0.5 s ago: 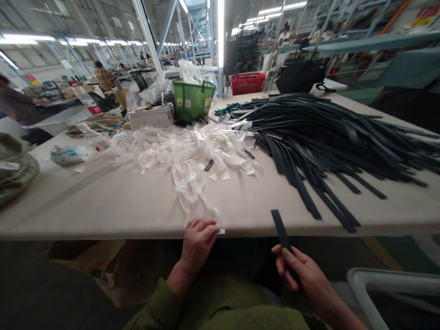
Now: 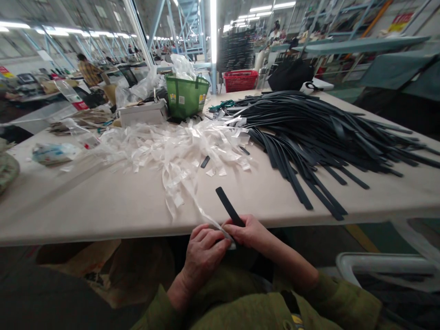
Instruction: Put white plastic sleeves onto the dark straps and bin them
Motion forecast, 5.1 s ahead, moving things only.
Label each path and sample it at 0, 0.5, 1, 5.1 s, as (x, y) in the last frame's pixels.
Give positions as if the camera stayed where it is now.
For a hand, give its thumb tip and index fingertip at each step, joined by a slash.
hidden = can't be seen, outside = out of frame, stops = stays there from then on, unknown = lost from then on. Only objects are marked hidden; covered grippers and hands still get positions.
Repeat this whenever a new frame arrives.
dark strap: (230, 207) (229, 203) (251, 211) (268, 231)
translucent white plastic sleeve: (205, 214) (207, 206) (204, 203) (246, 204)
left hand: (227, 241)/(231, 244) (207, 229)/(214, 230) (218, 216)/(218, 221) (296, 262)/(300, 265)
right hand: (221, 229)/(225, 233) (220, 224)/(226, 231) (249, 222)/(246, 236) (303, 280)/(288, 268)

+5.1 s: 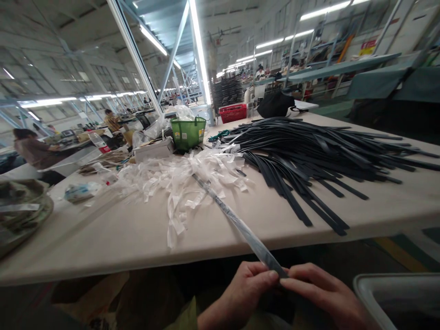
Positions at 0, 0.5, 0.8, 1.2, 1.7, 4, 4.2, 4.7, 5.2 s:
dark strap: (258, 247) (248, 260) (234, 250) (248, 283) (246, 306) hidden hidden hidden hidden
translucent white plastic sleeve: (237, 223) (243, 252) (234, 250) (248, 283) (235, 288) hidden hidden hidden hidden
translucent white plastic sleeve: hidden hidden hidden hidden hidden (260, 231) (265, 229) (255, 241) (243, 219)
left hand: (282, 275)/(292, 281) (218, 208)/(221, 204) (207, 182)/(209, 179) (230, 194)/(235, 191) (253, 226)/(253, 232) (245, 216)/(242, 220) (265, 227)/(267, 238) (253, 240)/(256, 241) (239, 255)/(242, 259)

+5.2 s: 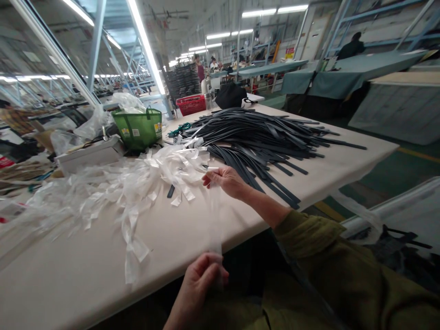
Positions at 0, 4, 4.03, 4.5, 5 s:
translucent white plastic sleeve: (215, 220) (192, 242) (192, 243) (180, 259) (165, 253)
dark strap: hidden hidden hidden (232, 212) (250, 254)
bunch of dark straps: hidden (252, 253) (255, 256) (257, 253) (265, 264)
left hand: (216, 261)/(221, 262) (246, 235)/(247, 236) (250, 238)/(250, 241) (268, 276)/(268, 282) (205, 230)/(206, 233)

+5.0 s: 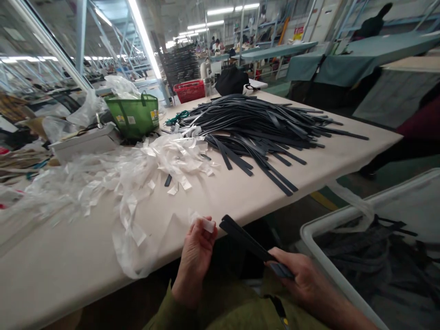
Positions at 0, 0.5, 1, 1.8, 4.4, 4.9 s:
translucent white plastic sleeve: (162, 238) (164, 242) (165, 246) (162, 244) (106, 263) (122, 256)
dark strap: (244, 240) (244, 241) (240, 243) (238, 249) (160, 274) (168, 270)
bunch of dark straps: (258, 249) (256, 252) (256, 251) (250, 257) hidden hidden
left hand: (201, 218)/(202, 221) (217, 229)/(217, 225) (215, 233)/(215, 230) (206, 225)/(206, 228) (148, 279)/(156, 271) (172, 270)/(178, 267)
right hand: (268, 262)/(272, 273) (263, 268)/(268, 277) (258, 263)/(263, 271) (255, 271)/(261, 279) unknown

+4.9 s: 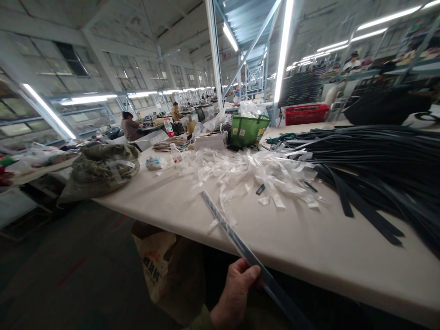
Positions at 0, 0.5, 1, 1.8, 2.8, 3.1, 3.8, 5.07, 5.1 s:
translucent white plastic sleeve: (225, 225) (239, 234) (242, 225) (278, 260) outside outside hidden hidden hidden
dark strap: (254, 264) (267, 273) (288, 283) (278, 260) outside outside hidden hidden hidden
bunch of dark straps: hidden (319, 320) outside outside hidden hidden hidden (422, 318) (417, 316)
left hand: (260, 266)/(262, 269) (285, 291)/(284, 294) (280, 272)/(273, 273) (266, 243)/(271, 244) outside outside outside outside outside

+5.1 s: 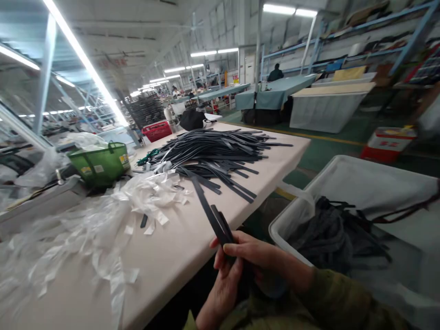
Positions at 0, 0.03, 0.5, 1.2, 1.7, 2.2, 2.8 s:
bunch of dark straps: (224, 234) (224, 234) (227, 245) (229, 238) (227, 245) (233, 264) (225, 267)
translucent white plastic sleeve: (117, 289) (117, 289) (117, 289) (117, 289) (155, 250) (171, 240) (174, 241)
left hand: (239, 259)/(246, 254) (236, 260)/(242, 254) (230, 279)/(242, 270) (118, 315)/(107, 314) (171, 269)/(172, 272) (189, 249)/(192, 250) (190, 252)/(192, 252)
right hand: (226, 245)/(215, 247) (223, 244)/(215, 251) (215, 247)/(214, 253) (221, 248)/(236, 272) (219, 250)/(229, 262) (237, 268)/(242, 276) (229, 269)/(233, 275)

